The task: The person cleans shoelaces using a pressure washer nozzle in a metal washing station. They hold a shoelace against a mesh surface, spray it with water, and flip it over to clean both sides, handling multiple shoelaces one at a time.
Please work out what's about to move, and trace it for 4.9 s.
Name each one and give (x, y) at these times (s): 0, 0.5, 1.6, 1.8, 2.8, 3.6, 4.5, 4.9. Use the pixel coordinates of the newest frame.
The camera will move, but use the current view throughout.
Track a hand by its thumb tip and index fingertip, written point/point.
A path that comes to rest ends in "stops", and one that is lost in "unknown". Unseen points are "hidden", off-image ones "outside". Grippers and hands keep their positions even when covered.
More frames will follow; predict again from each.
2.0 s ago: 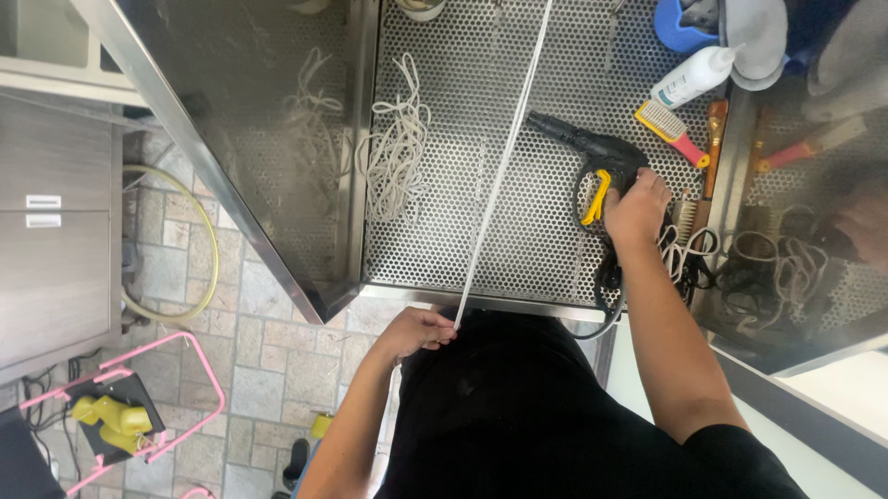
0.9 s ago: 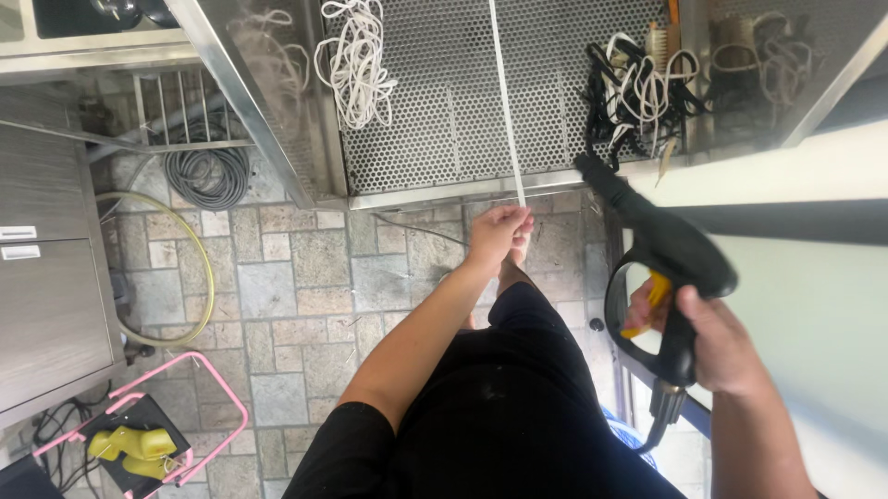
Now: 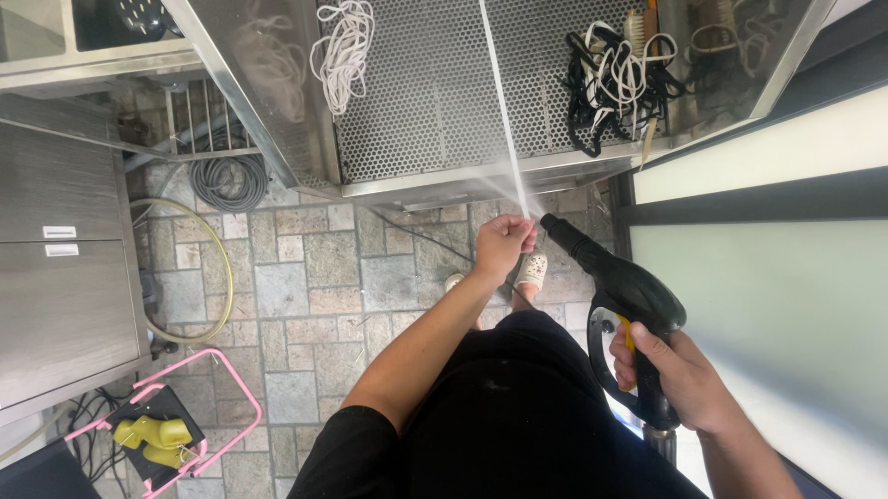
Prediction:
black spray gun with yellow trigger: (633, 294) (635, 247) outside outside (606, 40) outside stops
white shoelace: (504, 111) (498, 102) (523, 56) (517, 45) (491, 47) (481, 29) outside outside
left hand: (529, 223)/(533, 224) (524, 227)/(525, 228) (539, 221)/(535, 220) (533, 221)/(529, 222) (502, 217)/(500, 219) (485, 197)/(487, 199) (502, 57)/(509, 15) (500, 63)/(498, 66)
right hand: (636, 320)/(624, 353) (629, 278)/(620, 302) (657, 8)/(654, 32) outside (606, 69)/(591, 86) (516, 29)/(527, 28) (529, 93)/(521, 105) (565, 40)/(570, 7)

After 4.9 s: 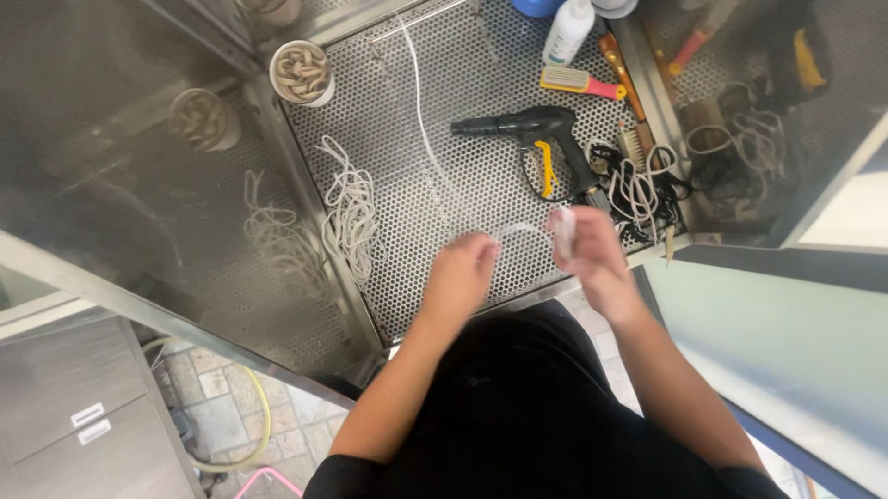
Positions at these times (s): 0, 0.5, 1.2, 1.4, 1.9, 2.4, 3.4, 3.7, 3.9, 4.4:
white shoelace: (465, 211) (621, 251) (637, 196) (619, 186) (633, 193) stops
white shoelace: hidden hidden hidden hidden (369, 218) (374, 232) (540, 189) (547, 197) (490, 187) (457, 178)
left hand: (495, 249)/(493, 248) (569, 317)/(577, 269) (623, 206)/(613, 183) (481, 209)/(466, 197) (385, 251)/(379, 245) (388, 243)/(376, 233) (392, 228)/(394, 221) (355, 219)/(358, 220) (382, 210)/(389, 213) (449, 186)/(430, 167)
right hand: (571, 262)/(565, 216) (651, 265)/(625, 258) (657, 213)/(669, 186) (637, 207)/(644, 180) (492, 203)/(486, 194) (423, 244)/(410, 225) (662, 158)/(665, 137) (670, 164)/(667, 139) (618, 173)/(618, 124) (451, 168)/(440, 152)

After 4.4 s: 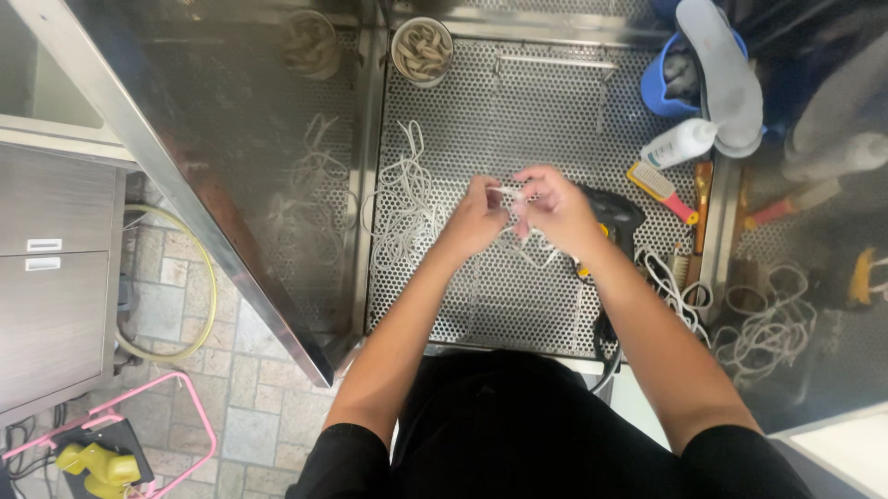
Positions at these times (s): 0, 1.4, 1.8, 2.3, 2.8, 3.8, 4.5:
white shoelace: (519, 215) (514, 164) (538, 153) (557, 191) (580, 226) (543, 212) (510, 234)
left hand: (505, 217)/(496, 188) (505, 217)/(510, 207) (537, 241)/(545, 247) (566, 246)/(570, 231) (532, 372)/(549, 316) (480, 310)/(495, 318) (444, 391)/(445, 393)
right hand: (519, 206)/(516, 185) (586, 72)/(566, 61) (569, 157)/(556, 159) (565, 314)/(546, 305) (585, 325)/(570, 320) (524, 319)/(517, 313) (484, 352)/(483, 347)

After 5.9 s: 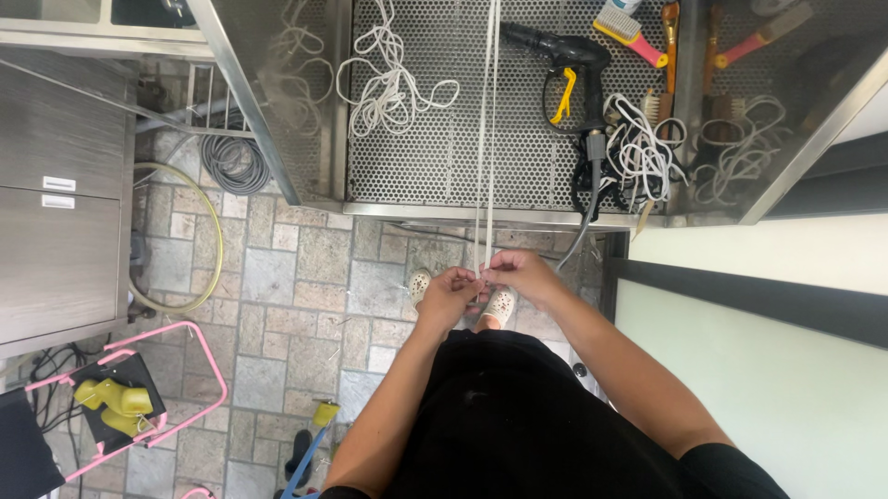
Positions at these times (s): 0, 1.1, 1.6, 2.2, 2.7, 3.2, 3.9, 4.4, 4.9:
black spray gun with yellow trigger: (577, 54) (618, 194) (604, 375) (588, 463) (581, 477) (594, 440) (610, 310) (574, 180) (561, 63)
white shoelace: (487, 139) (479, 154) (487, 167) (472, 197) (472, 195) (474, 201) (489, 187) (490, 162) (487, 147)
left hand: (481, 283)/(478, 281) (474, 290)/(478, 293) (487, 293)/(489, 298) (485, 314)/(487, 317) (484, 314)/(487, 318) (491, 323)/(491, 323) (500, 332)/(497, 329) (491, 323)/(484, 324) (470, 320)/(463, 325)
right hand: (485, 275)/(482, 273) (605, 249)/(604, 238) (616, 416)/(575, 394) (597, 481)/(567, 487) (588, 493)/(559, 498) (599, 461)/(571, 462) (609, 341)/(587, 345) (562, 211)/(558, 230) (548, 103)/(546, 133)

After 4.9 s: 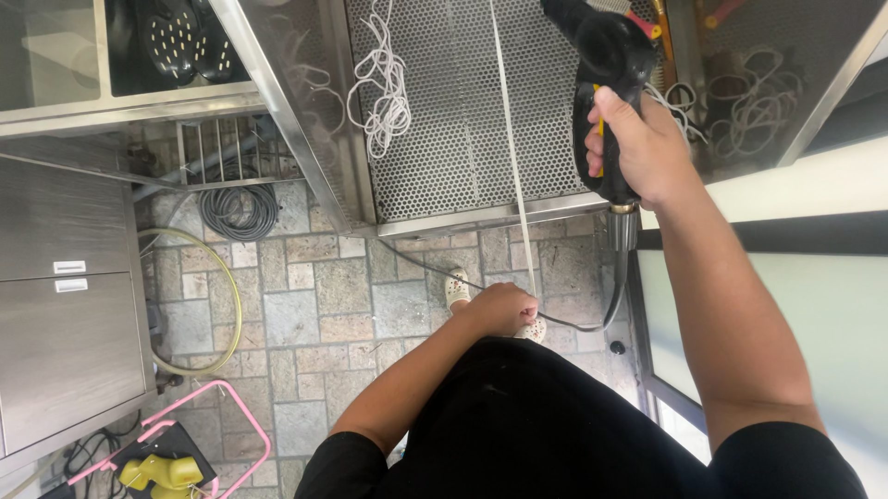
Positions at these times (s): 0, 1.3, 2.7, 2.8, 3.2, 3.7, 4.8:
black spray gun with yellow trigger: (610, 50) (567, 97) (575, 39) stops
white shoelace: (511, 146) (467, 131) outside outside (476, 52) (484, 75) (590, 69)
left hand: (525, 318)/(520, 324) (473, 284)/(471, 288) (525, 207)/(525, 206) (512, 177)/(511, 176) (480, 106)/(474, 104) (479, 167)/(486, 163) (555, 164)/(553, 160)
right hand: (604, 90)/(597, 119) (561, 124)/(554, 134) (496, 145)/(508, 112) (502, 153)/(508, 106) (500, 177)/(500, 213) (550, 131)/(564, 140) (555, 173)/(561, 116)

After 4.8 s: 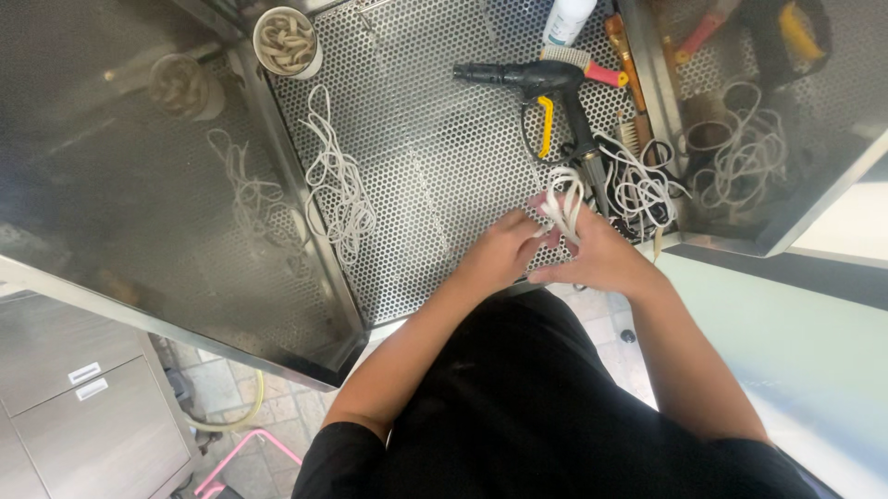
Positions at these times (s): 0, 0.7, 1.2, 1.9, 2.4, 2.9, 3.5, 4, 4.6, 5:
white shoelace: (561, 208) (594, 170) (595, 192) stops
white shoelace: hidden hidden (356, 208) (431, 178) (442, 124) (412, 102) (414, 88) (406, 91) (420, 83) (393, 91)
left hand: (540, 246)/(537, 238) outside (298, 495)/(404, 444) (422, 263)/(420, 264) (415, 296)/(415, 297) (416, 272)/(414, 274) (425, 270)/(424, 271) (422, 271)/(421, 273) (423, 268)/(421, 266) (435, 270)/(444, 276)
right hand: (540, 279)/(538, 210) (594, 168)/(615, 150) (367, 220)/(373, 210) (425, 132)/(400, 109) outside unknown

